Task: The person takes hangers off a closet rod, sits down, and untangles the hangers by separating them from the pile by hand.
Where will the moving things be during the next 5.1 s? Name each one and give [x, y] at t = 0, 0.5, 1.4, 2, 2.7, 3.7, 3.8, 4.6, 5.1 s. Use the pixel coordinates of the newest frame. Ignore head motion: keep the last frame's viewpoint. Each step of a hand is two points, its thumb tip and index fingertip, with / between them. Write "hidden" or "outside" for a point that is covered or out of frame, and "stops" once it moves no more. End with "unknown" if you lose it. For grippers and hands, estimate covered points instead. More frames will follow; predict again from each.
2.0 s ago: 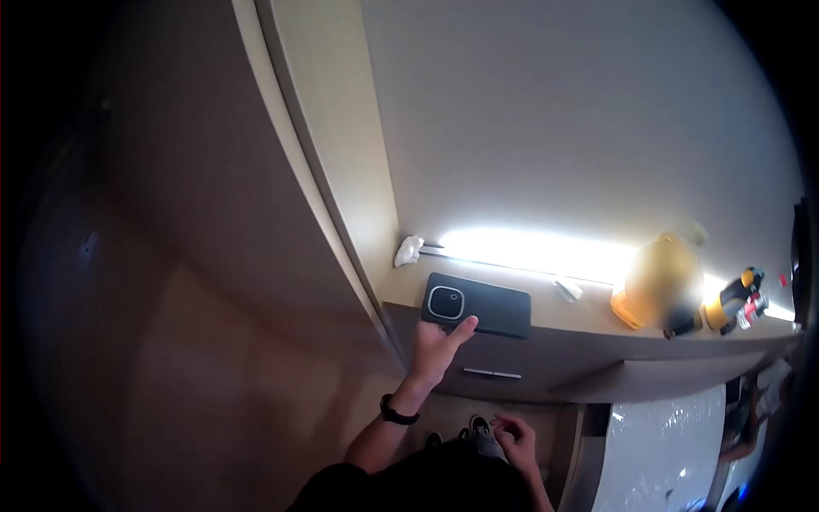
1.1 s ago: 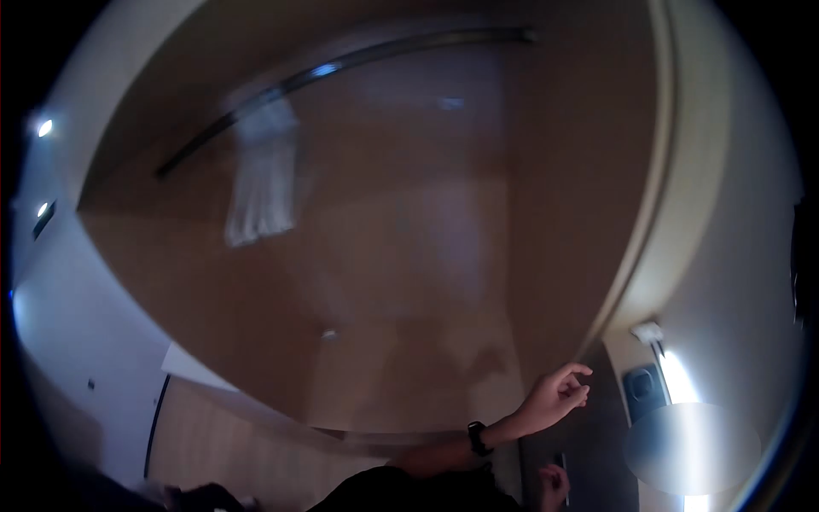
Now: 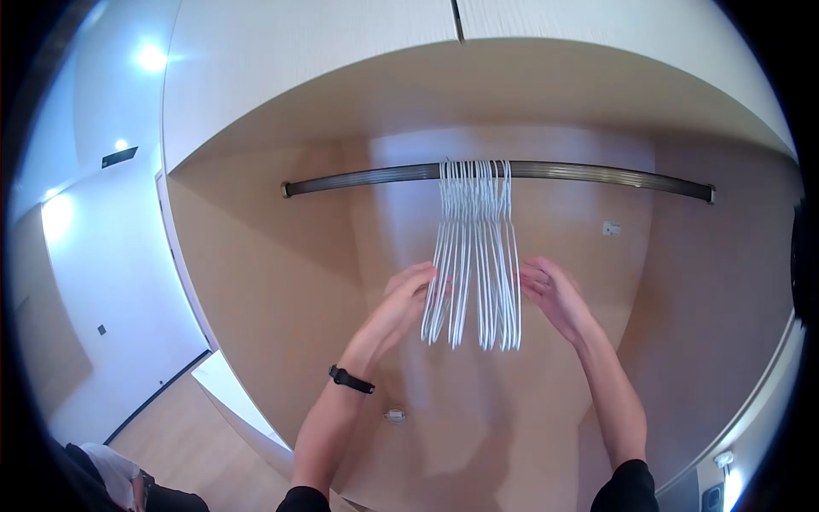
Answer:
bunch of white wire hangers: [475, 260] [477, 256] [483, 238] [472, 284] [437, 413] [435, 426] stops
left hand: [426, 267]/[438, 265] [468, 242]/[479, 248] [485, 222]/[484, 213] [479, 291]/[475, 284] [420, 469]/[421, 442] [450, 437]/[445, 426] [449, 435]/[443, 427] [440, 415]/[426, 416] [421, 433]/[395, 439]
right hand: [543, 257]/[525, 260] [491, 215]/[476, 226] [484, 211]/[464, 211] [475, 283]/[445, 266] [439, 427]/[423, 410] stops

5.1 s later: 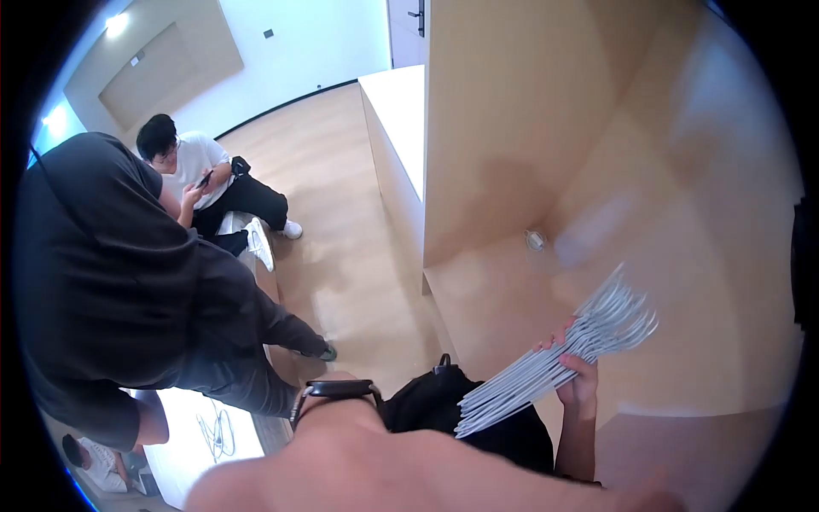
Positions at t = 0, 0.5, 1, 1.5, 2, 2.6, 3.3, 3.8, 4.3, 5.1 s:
bunch of white wire hangers: [561, 360] [554, 363] [541, 352] [491, 320] [494, 307] [509, 310] [496, 312] stops
left hand: outside [264, 332]/[243, 336] [450, 337]/[441, 310] [500, 347]/[492, 344] [502, 335]/[491, 333] [506, 322]/[505, 329] [487, 338]/[477, 333] [482, 333]/[464, 326] [488, 334]/[471, 327] [485, 332]/[481, 327]
right hand: [562, 358]/[572, 322] [557, 360]/[565, 323] [537, 345]/[539, 319] [487, 316]/[481, 300] [493, 314]/[489, 299] [506, 315]/[500, 310] [500, 338]/[500, 331] [510, 341]/[505, 328] [509, 330]/[503, 322] [512, 331]/[503, 327]

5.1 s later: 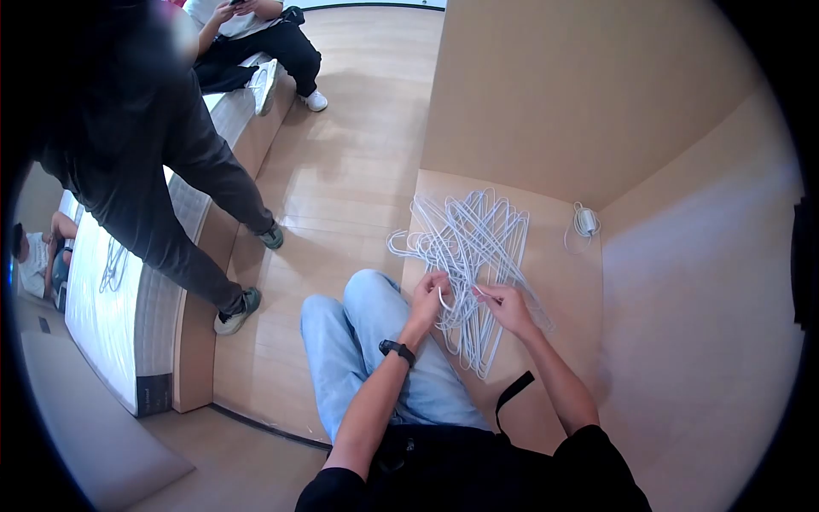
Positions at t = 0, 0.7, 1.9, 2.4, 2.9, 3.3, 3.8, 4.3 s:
bunch of white wire hangers: [471, 266] [475, 268] [476, 275] [480, 277] [484, 276] [483, 276] [487, 275] [492, 281]
left hand: [444, 279]/[443, 272] [437, 275]/[446, 269] [419, 270]/[413, 256] [460, 301]/[453, 309] [448, 295]/[444, 268] [433, 278]/[412, 256] [466, 315]/[463, 319] [448, 294]/[446, 277]
right hand: [483, 299]/[473, 286] [522, 301]/[519, 291] [491, 326]/[478, 307] [482, 289]/[490, 292] [489, 323]/[490, 311] [509, 331]/[497, 318] [501, 293]/[506, 295] [498, 317]/[501, 307]

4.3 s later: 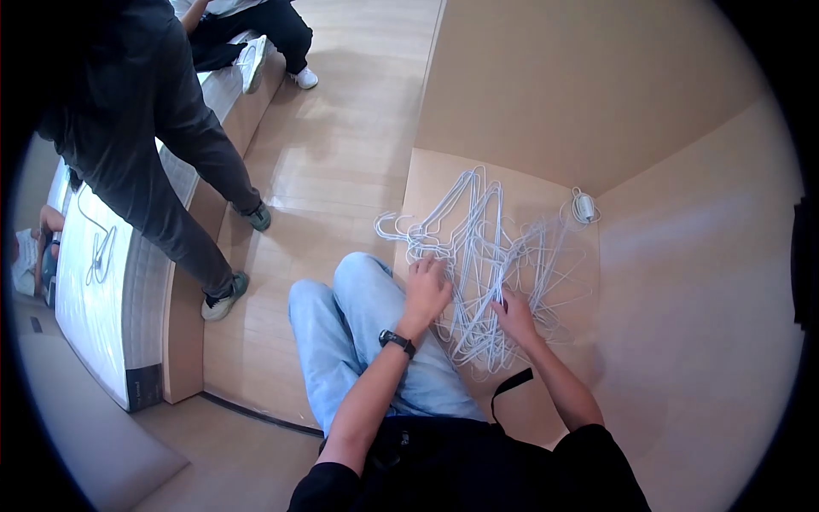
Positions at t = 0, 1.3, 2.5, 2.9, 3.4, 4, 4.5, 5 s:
bunch of white wire hangers: [489, 266] [491, 263] [494, 263] [495, 267] [500, 266] [503, 271] stops
left hand: [444, 279]/[442, 262] [439, 267]/[429, 256] [443, 275]/[439, 262] [437, 270]/[426, 249] [454, 284]/[444, 255] [443, 272]/[433, 249] [442, 276]/[432, 264] [440, 273]/[435, 269]
right hand: [494, 304]/[497, 293] [485, 299]/[488, 284] [478, 295]/[492, 270] [490, 310]/[501, 276] [486, 288]/[500, 267] [476, 332]/[468, 318] [472, 296]/[478, 278] [486, 314]/[491, 297]

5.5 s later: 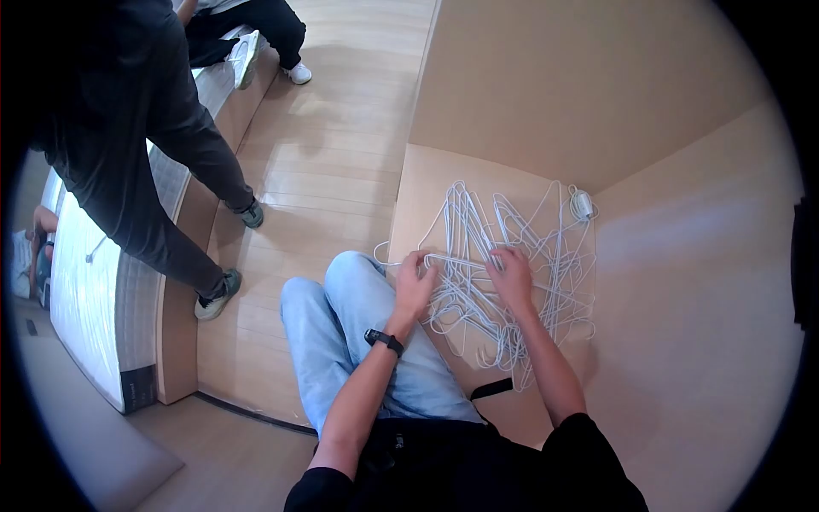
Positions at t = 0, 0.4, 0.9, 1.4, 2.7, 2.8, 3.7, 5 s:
bunch of white wire hangers: [502, 274] [500, 274] [503, 272] [503, 270] [510, 278] [510, 280] [504, 283] [526, 275]
single white wire hanger: hidden hidden hidden [457, 254] [454, 267] [452, 268] [429, 290] [396, 296]
left hand: [434, 265]/[426, 254] [431, 265]/[428, 272] [431, 265]/[428, 269] [425, 265]/[425, 263] [401, 269]/[403, 261] [397, 269]/[395, 259] [397, 280]/[396, 272] [372, 282]/[365, 273]
right hand: [493, 264]/[498, 253] [492, 252]/[497, 244] [494, 255]/[496, 249] [496, 254]/[498, 248] [461, 324]/[466, 306] [462, 324]/[465, 306] [431, 333]/[437, 332] [511, 254]/[507, 250]

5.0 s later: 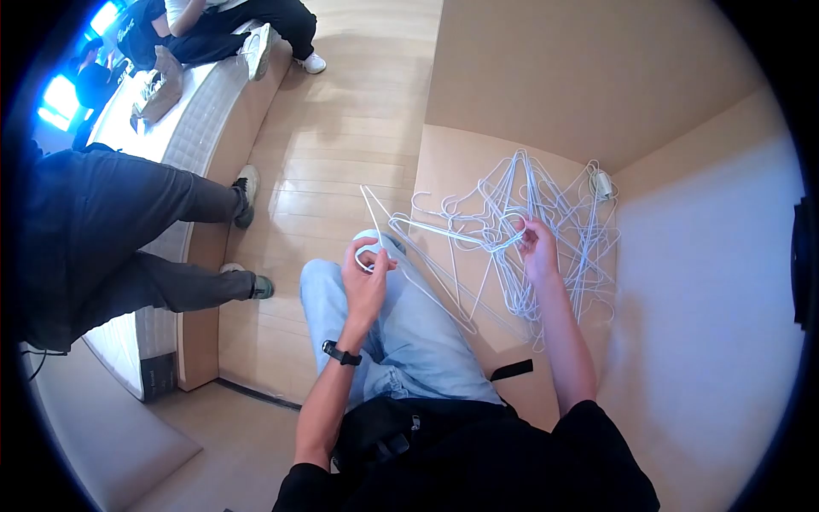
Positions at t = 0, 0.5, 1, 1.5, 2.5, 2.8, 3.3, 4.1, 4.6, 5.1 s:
single white wire hanger: [409, 265] [393, 255] [392, 254] [380, 255] [344, 252] [339, 258] [359, 257] [359, 267] stops
small cluster of white wire hangers: [467, 243] [499, 235] [465, 261] [439, 269] [473, 260] [551, 234] [572, 263] hidden hidden hidden
pair of white wire hangers: hidden hidden hidden hidden hidden hidden hidden [487, 224] [440, 240] [485, 237]
left hand: [384, 251]/[377, 242] [352, 247]/[347, 242] [345, 248]/[340, 241] [312, 253]/[311, 247] [251, 265]/[253, 257] [244, 273]/[247, 264] [258, 266]/[262, 259] [257, 275]/[262, 269] stops
right hand: [529, 223]/[525, 219] [560, 226]/[563, 225] [512, 252]/[509, 247] [441, 306]/[438, 287] [502, 282]/[494, 273] [576, 232]/[576, 221] [593, 280]/[591, 276] [496, 279]/[497, 275] [481, 267]/[481, 259] [522, 278]/[525, 274]

